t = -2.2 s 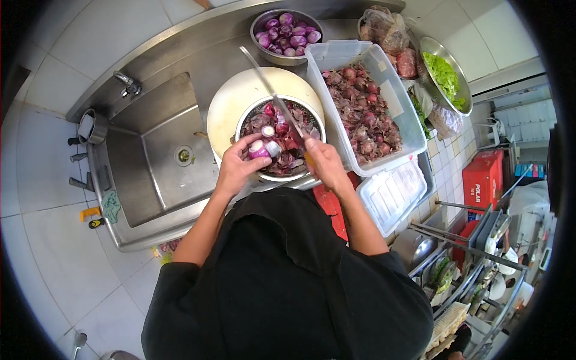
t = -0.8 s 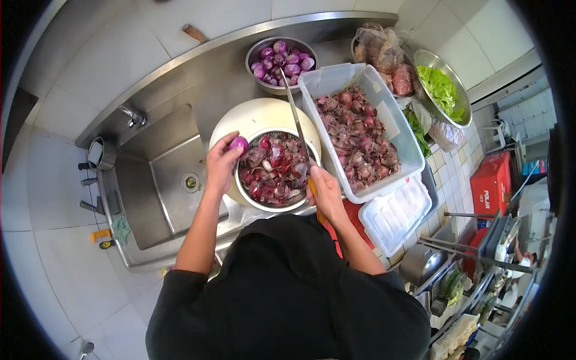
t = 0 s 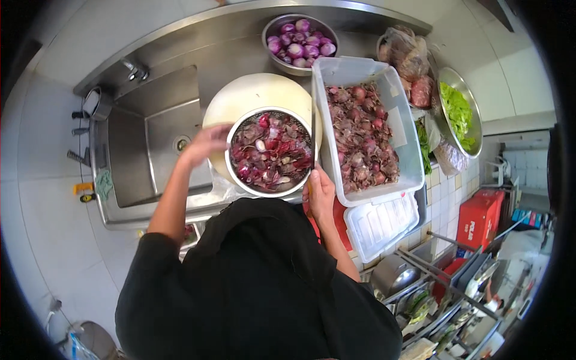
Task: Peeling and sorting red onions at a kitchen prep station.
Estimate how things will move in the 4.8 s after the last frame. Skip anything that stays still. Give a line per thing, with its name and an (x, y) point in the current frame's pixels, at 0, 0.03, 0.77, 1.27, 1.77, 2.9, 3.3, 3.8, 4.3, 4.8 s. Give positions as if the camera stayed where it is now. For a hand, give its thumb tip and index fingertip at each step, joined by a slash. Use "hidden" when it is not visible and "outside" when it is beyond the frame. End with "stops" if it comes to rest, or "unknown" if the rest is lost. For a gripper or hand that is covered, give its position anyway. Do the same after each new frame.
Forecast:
large knife with yellow handle: (314, 142) (315, 143) (260, 128) (189, 147) (180, 155) (216, 155) (268, 139) (379, 144) (398, 155) (400, 157)
perforated steel colander: (271, 152) (270, 151) (204, 172) (159, 263) (174, 247) (133, 267) (136, 202) (241, 139) (249, 136) (249, 136)
pile of onion skins: (271, 153) (270, 152) (203, 174) (158, 264) (173, 243) (175, 238) stops
left hand: (234, 136)/(237, 118) (232, 150)/(237, 132) (196, 206)/(195, 190) (170, 283)/(166, 273) (176, 257)/(174, 265) (142, 287)/(141, 284) (139, 235)/(139, 228) (212, 147)/(209, 140) (337, 109)/(339, 97) (355, 114)/(358, 102)
right hand: (312, 169)/(308, 160) (312, 169)/(307, 161) (266, 160)/(254, 145) (201, 171)/(199, 163) (198, 183)/(199, 179) (223, 187)/(227, 175) (264, 174)/(266, 167) (360, 180)/(375, 163) (384, 179)/(384, 169) (386, 178)/(383, 173)

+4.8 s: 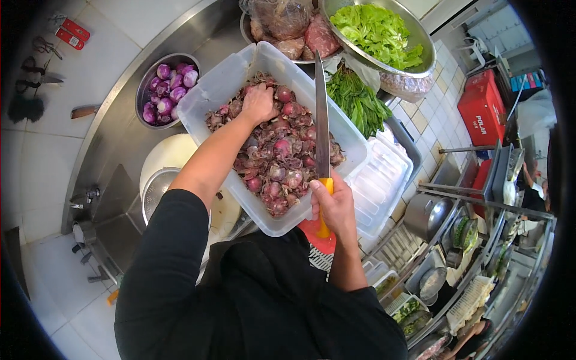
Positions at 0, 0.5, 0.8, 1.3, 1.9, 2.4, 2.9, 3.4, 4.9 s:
large knife with yellow handle: (322, 142) (323, 143) (323, 144) (329, 146) (331, 145) (329, 144) (334, 144) (313, 141) (158, 209)
red onion: hidden hidden hidden hidden hidden (276, 141) (212, 181) (177, 210) (163, 215)
left hand: (272, 107)/(269, 92) (275, 122)/(268, 113) (275, 174)/(277, 161) (248, 145)/(254, 122) (257, 120)/(248, 113) (271, 160)/(271, 133) (200, 197)/(209, 164) (186, 219)/(173, 202) (165, 223)/(159, 202)
right hand: (314, 180)/(311, 172) (315, 178)/(313, 166) (315, 176)/(312, 168) (314, 174)/(314, 167) (317, 173)/(315, 168) (317, 172)/(315, 170) (326, 165)/(327, 171) (309, 166)/(312, 169) (184, 227)/(180, 205)

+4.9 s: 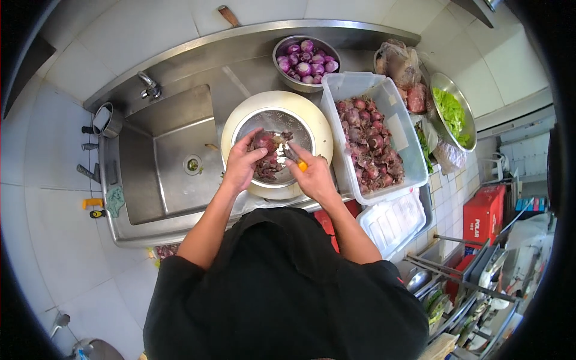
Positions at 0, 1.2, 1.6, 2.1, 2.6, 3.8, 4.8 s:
large knife with yellow handle: (272, 131) (256, 129) (271, 119) (281, 130) (289, 136) (263, 137) (261, 141)
red onion: (263, 141) (263, 153) (269, 153) (264, 151) (263, 161) (258, 149) (266, 159)
left hand: (266, 148)/(264, 129) (270, 158)/(262, 138) (279, 164)/(268, 140) (268, 159)/(268, 139) (262, 168)/(263, 146) (260, 150)/(264, 139) (268, 161)/(273, 152)
right hand: (289, 159)/(294, 140) (276, 160)/(280, 152) (288, 148)/(281, 167) (298, 144)/(290, 167) (305, 140)/(287, 160) (288, 163)/(291, 153) (289, 166)/(289, 155)

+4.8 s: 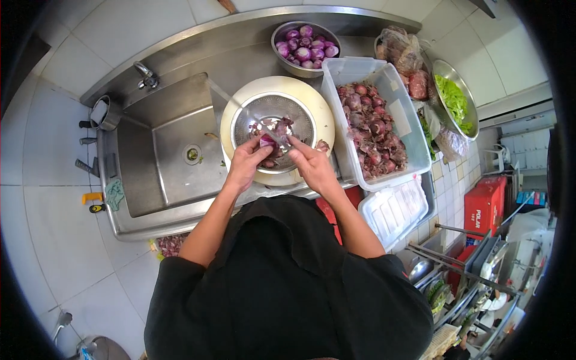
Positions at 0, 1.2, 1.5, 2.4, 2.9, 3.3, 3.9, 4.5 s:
large knife with yellow handle: (261, 125) (287, 122) (251, 133) (249, 127) (278, 124) (279, 120) (274, 114) (261, 129)
red onion: (266, 144) (274, 158) (263, 143) (257, 150) (252, 148) (262, 145) (259, 136) (269, 143)
left hand: (269, 146)/(274, 137) (280, 169)/(274, 143) (268, 153)/(260, 135) (260, 161)/(260, 139) (260, 157)/(263, 135) (270, 156)/(266, 129) (261, 139)/(262, 121) (273, 149)/(269, 131)
right hand: (290, 151)/(291, 140) (300, 134)/(299, 159) (281, 155)/(281, 138) (271, 162)/(277, 145) (290, 145)/(279, 167) (292, 140)/(283, 154) (299, 137)/(295, 126) (288, 152)/(285, 142)

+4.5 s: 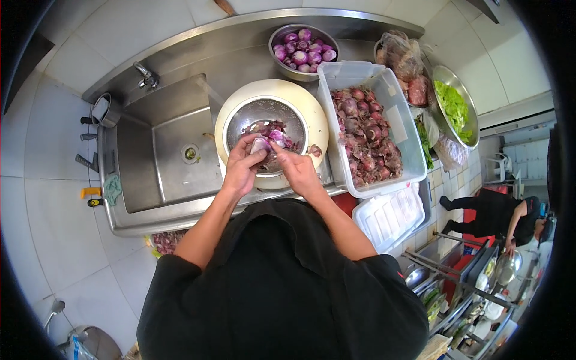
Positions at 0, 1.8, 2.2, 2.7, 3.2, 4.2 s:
large knife with yellow handle: (252, 133) (299, 116) (327, 130) (340, 142) (346, 129) (226, 136)
red onion: (259, 147) (233, 146) (250, 96) (296, 42) hidden hidden
empty steel mixing bowl: (508, 266) (508, 266) (508, 266) (508, 266) (508, 266) (418, 208)
left hand: (263, 153)/(260, 135) (240, 143)/(241, 129) (255, 86)/(255, 80) (303, 43)/(301, 38) (347, 165)/(351, 166) (235, 156)/(237, 159)
right hand: (277, 156)/(275, 146) (307, 133)/(300, 157) (322, 149)/(314, 155) (328, 185)/(339, 169) (344, 182)/(370, 152) (410, 219)/(407, 216)

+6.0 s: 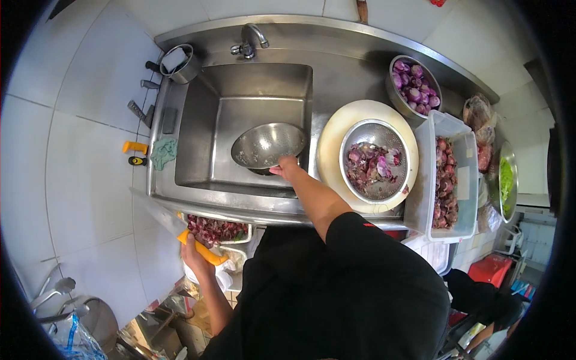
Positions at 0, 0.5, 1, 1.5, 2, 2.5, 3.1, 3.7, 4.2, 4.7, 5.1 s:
large knife with yellow handle: (176, 227) (225, 162) (422, 176) (481, 219) (461, 221) (486, 217) (476, 234) (398, 164) (395, 165) (416, 165) (416, 166)
perforated steel colander: (374, 161) (374, 161) (360, 155) (390, 173) stops
empty steel mixing bowl: (268, 146) (287, 128) stops
red onion: hidden hidden hidden hidden hidden (434, 161) (452, 166) (390, 170) (386, 174) (391, 171) (381, 168)
left hand: (188, 233)/(193, 230) (249, 177)/(250, 171) (333, 147)/(327, 124) (434, 159)/(439, 149) (424, 156)/(430, 147) (432, 174)/(442, 159) (448, 177)/(455, 159) (397, 175)/(397, 155) (394, 183)/(395, 161) (388, 175)/(390, 156) (384, 175)/(385, 158)
right hand: (278, 158)/(277, 154) (266, 205)/(266, 194) (410, 201)/(409, 197) (461, 233)/(460, 231) (443, 240)/(442, 237) (463, 231)/(465, 228) (453, 243)/(453, 242) (406, 198)/(403, 185) (401, 196)/(400, 181) (422, 180)/(402, 198) (424, 178)/(405, 194)

